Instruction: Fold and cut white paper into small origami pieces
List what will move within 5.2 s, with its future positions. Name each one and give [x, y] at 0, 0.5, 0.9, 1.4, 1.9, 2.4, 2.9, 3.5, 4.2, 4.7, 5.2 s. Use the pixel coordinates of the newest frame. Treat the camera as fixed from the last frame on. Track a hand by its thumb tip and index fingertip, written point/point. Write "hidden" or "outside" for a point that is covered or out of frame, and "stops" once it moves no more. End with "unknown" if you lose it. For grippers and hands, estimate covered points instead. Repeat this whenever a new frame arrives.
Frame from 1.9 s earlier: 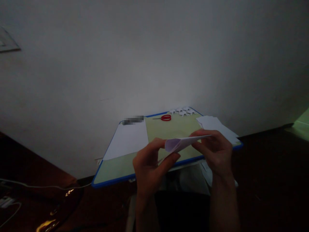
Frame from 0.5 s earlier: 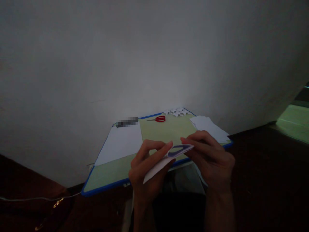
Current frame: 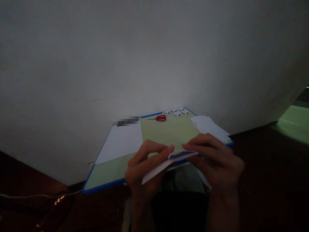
folded white paper: [168, 164] [168, 168] [169, 168] [173, 163] [180, 176] [182, 180] [181, 178] [184, 178] [180, 175] [181, 179] [179, 177]
left hand: [174, 160]/[177, 150] [177, 170]/[179, 161] [177, 172]/[180, 166] [182, 178]/[178, 155] [161, 180]/[176, 168] [180, 179]/[186, 170] [180, 176]/[185, 172] [185, 178]/[187, 177] [178, 175]/[182, 158] [176, 178]/[183, 165] [184, 183]/[188, 166]
right hand: [184, 155]/[186, 144] [187, 158]/[185, 152] [186, 160]/[181, 155] [189, 156]/[189, 150] [198, 166]/[194, 157] [196, 170]/[190, 158] [196, 170]/[190, 162] [192, 164]/[187, 161] [206, 163]/[202, 157] [209, 165]/[202, 158] [204, 162]/[199, 158]

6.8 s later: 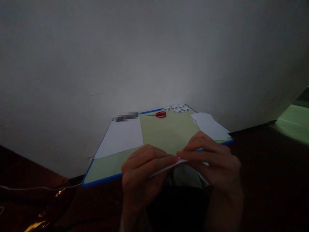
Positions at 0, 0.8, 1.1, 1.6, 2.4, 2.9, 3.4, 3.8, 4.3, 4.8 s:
folded white paper: [175, 165] [194, 184] [198, 187] [200, 188] [184, 198] [185, 199] [183, 194] [208, 159] [188, 151] [187, 153]
left hand: [178, 165]/[183, 163] [169, 181]/[172, 169] [177, 180]/[184, 175] [181, 186]/[188, 179] [157, 192]/[167, 185] [170, 192]/[187, 185] unknown
right hand: [184, 159]/[180, 151] [222, 178]/[206, 167] [196, 176]/[182, 171] [192, 184]/[177, 178] [202, 179]/[195, 179] [200, 176]/[193, 178] [203, 168]/[200, 170] [217, 152]/[210, 147] [187, 147]/[183, 145] [175, 153]/[170, 152]

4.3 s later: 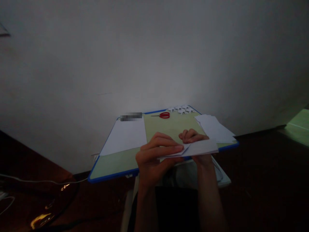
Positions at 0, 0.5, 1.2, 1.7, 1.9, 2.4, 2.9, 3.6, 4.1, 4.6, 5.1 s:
folded white paper: [193, 150] [192, 152] [180, 155] [181, 158] [183, 158] [173, 145] [163, 147] [161, 150] [162, 150] stops
left hand: [187, 162]/[186, 151] [189, 160]/[190, 154] [188, 158]/[191, 154] [189, 166]/[190, 154] [184, 166]/[189, 158] [173, 147]/[179, 142] [159, 156]/[159, 153] [164, 158]/[160, 145] [165, 159]/[160, 142] stops
right hand: [192, 146]/[188, 144] [180, 152]/[175, 151] [189, 158]/[189, 150] [190, 156]/[189, 156] [190, 157]/[190, 157] [180, 147]/[180, 146] [170, 157]/[168, 157] [163, 148]/[157, 143] [163, 145]/[163, 147] [169, 153]/[168, 157] [172, 154]/[172, 160]

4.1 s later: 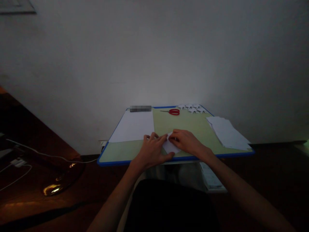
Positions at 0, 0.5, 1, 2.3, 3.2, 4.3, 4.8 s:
folded white paper: [170, 145] [171, 143] [172, 144] [172, 143] [179, 142] [176, 141] [176, 141]
left hand: [173, 155]/[169, 137] [174, 155]/[169, 138] [174, 155]/[168, 137] [175, 154]/[168, 141] [176, 140]/[176, 142] [162, 143]/[168, 148] [165, 146]/[168, 149]
right hand: [171, 140]/[171, 142] [177, 149]/[176, 152] [180, 151]/[180, 156] [179, 153]/[177, 153] [185, 142]/[181, 142] [184, 142]/[181, 142] [178, 138]/[173, 130]

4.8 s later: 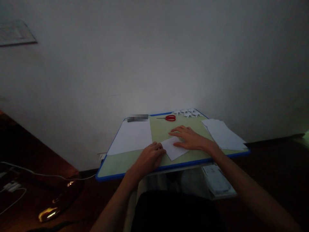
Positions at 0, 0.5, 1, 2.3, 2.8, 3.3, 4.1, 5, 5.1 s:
folded white paper: [174, 148] [178, 152] [179, 134] [179, 136] [178, 136] [176, 136] [181, 135] [182, 141] [182, 141]
left hand: [163, 154]/[166, 157] [164, 149]/[161, 142] [168, 138]/[167, 137] [174, 137]/[160, 124] [166, 139]/[165, 128] [166, 135]/[165, 128] [176, 138]/[171, 127] [178, 142]/[179, 132] [178, 142]/[179, 133]
right hand: [176, 144]/[170, 137] [174, 148]/[170, 138] [178, 137]/[180, 120] [181, 137]/[180, 136] [186, 134]/[184, 131] [188, 133]/[184, 122] [187, 131]/[188, 124] [188, 125]/[193, 131] [186, 126]/[193, 132]

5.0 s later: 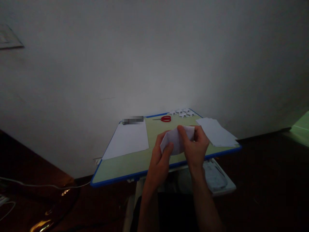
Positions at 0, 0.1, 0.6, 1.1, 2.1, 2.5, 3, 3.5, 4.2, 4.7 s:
folded white paper: [176, 141] [175, 141] [167, 140] [167, 138] [165, 141] [166, 141] [163, 144] [163, 141] [159, 143] [156, 143]
left hand: [171, 142]/[172, 133] [171, 142]/[172, 133] [156, 136]/[158, 129] [154, 134]/[156, 127] [167, 144]/[159, 125] [166, 143]/[163, 127] [158, 140]/[161, 133] [160, 138]/[159, 129] [149, 137]/[153, 128] [161, 137]/[153, 128]
right hand: [181, 126]/[185, 131] [178, 126]/[185, 132] [170, 146]/[181, 117] [177, 141]/[187, 116] [163, 146]/[169, 121] [166, 143]/[168, 121] [167, 153]/[171, 122] [167, 144]/[167, 125] [162, 152]/[159, 131] [162, 145]/[159, 129]

